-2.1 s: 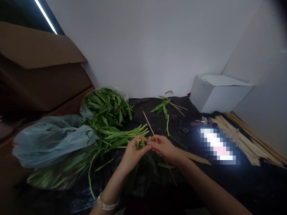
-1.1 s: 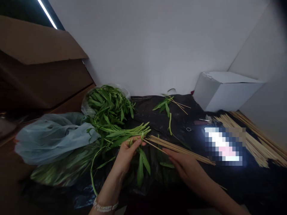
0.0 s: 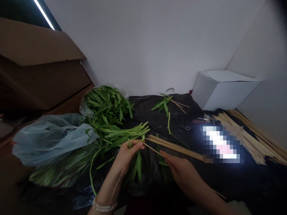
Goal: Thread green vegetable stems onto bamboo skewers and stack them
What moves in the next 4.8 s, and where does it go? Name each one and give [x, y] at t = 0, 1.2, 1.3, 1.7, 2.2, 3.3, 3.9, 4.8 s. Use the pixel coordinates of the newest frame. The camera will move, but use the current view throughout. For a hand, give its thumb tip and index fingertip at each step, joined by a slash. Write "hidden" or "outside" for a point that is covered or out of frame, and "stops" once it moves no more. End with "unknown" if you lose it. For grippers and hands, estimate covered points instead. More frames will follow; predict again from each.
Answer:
handful of leafy green stems: [137, 149] [135, 144] [135, 143] [129, 145] [131, 145] [130, 146] [131, 145] [138, 148]
bamboo skewer: hidden hidden hidden [178, 149] [178, 150] [174, 155] [174, 157] [171, 156]
leafy green stem: [139, 161] [146, 167] stops
left hand: [144, 142]/[143, 148] [140, 138]/[142, 140] [139, 139]/[140, 136] [135, 137]/[136, 136] [140, 139]/[140, 136] [143, 141]/[143, 140] [141, 139]/[142, 138] [148, 146]/[148, 147]
right hand: [167, 162]/[158, 153] [167, 142]/[167, 144] [168, 142]/[168, 145] [169, 142]/[169, 143] [163, 143]/[158, 141] [156, 148]/[150, 143] [155, 148]/[149, 144] [153, 148]/[149, 148]

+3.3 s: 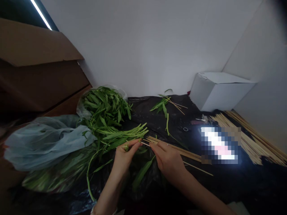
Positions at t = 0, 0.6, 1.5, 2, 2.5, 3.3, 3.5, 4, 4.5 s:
handful of leafy green stems: [129, 148] [129, 146] [136, 150] [121, 146] [130, 148] [139, 150] [140, 152] [136, 146] [131, 147]
bamboo skewer: hidden hidden hidden hidden [178, 146] [156, 143] [159, 144] [165, 141] [173, 152]
left hand: [141, 143]/[141, 142] [139, 141]/[140, 140] [147, 147]/[146, 148] [117, 137]/[123, 137] [132, 139]/[133, 132] [150, 153]/[150, 143] [146, 145]/[149, 149] [142, 142]/[141, 147] [138, 140]/[139, 139]
right hand: [155, 150]/[149, 144] [154, 150]/[148, 145] [152, 150]/[148, 150] [164, 142]/[161, 143] [166, 140]/[164, 142] [142, 143]/[142, 146] [145, 141]/[144, 148] [149, 136]/[147, 138] [157, 144]/[153, 145]

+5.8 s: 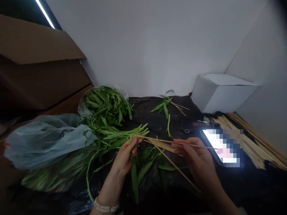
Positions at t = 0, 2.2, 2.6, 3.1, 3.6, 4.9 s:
bamboo skewer: [177, 143] [173, 132] stops
bamboo skewer: hidden hidden [170, 159] [176, 168] [177, 169] [175, 171]
left hand: [139, 139]/[140, 138] [136, 141]/[138, 138] [137, 143]/[141, 143] [143, 147]/[144, 144] [142, 145]/[145, 148] [143, 146]/[144, 147]

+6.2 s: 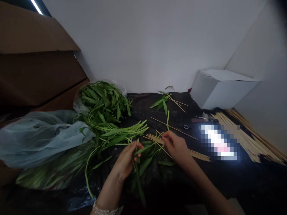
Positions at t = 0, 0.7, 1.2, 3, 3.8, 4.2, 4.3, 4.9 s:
handful of leafy green stems: [134, 153] [126, 148] [128, 149] [128, 154] [127, 151] [134, 150] [132, 150] [131, 149]
bamboo skewer: [171, 149] [180, 151] stops
bamboo skewer: hidden hidden hidden [238, 130] [172, 155] [179, 165] stops
leafy green stem: [148, 148] [152, 164] stops
left hand: [138, 141]/[140, 146] [129, 137]/[131, 139] [133, 139]/[135, 140] [132, 140]/[134, 141] [133, 139]/[136, 136] [143, 143]/[145, 141] [143, 143]/[145, 141] [141, 142]/[144, 141]
right hand: [164, 138]/[163, 140] [173, 134]/[170, 134] [168, 134]/[166, 135] [238, 124]/[235, 125] [171, 156]/[160, 151] [157, 154]/[151, 152] [157, 154]/[151, 152] [157, 153]/[150, 150]

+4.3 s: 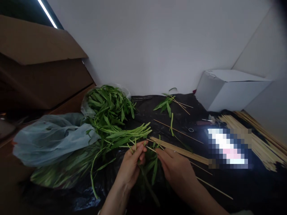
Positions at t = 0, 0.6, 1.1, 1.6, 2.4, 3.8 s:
handful of leafy green stems: [136, 152] [135, 152] [136, 152] [136, 152] [137, 151] [131, 157]
bamboo skewer: [185, 170] [184, 171] [185, 172] [185, 173] [181, 176] [181, 160]
leafy green stem: hidden [145, 178] [145, 179] [146, 179] [145, 179] [148, 166]
left hand: [146, 146]/[148, 143] [144, 145]/[147, 144] [145, 145]/[148, 144] [146, 146]/[148, 145] [148, 146]/[149, 150] [129, 140]/[137, 140]
right hand: [160, 157]/[155, 155] [161, 157]/[154, 153] [161, 157]/[154, 153] [161, 158]/[154, 155] [158, 159]/[153, 161] [163, 145]/[162, 147]

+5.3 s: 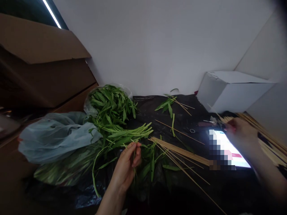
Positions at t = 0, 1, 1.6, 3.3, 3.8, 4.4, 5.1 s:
handful of leafy green stems: [134, 155] [131, 154] [131, 153] [134, 147] [134, 150] [137, 156] [137, 153]
bamboo skewer: hidden [173, 164] [176, 167] [177, 158] [177, 158] [177, 158] hidden
bamboo skewer: hidden hidden hidden hidden hidden [214, 132] [176, 165]
left hand: [138, 143]/[141, 146] [137, 144]/[139, 141] [139, 145]/[141, 143] [129, 141]/[137, 142] [135, 143]/[138, 137] [140, 147]/[142, 141] [139, 145]/[140, 141]

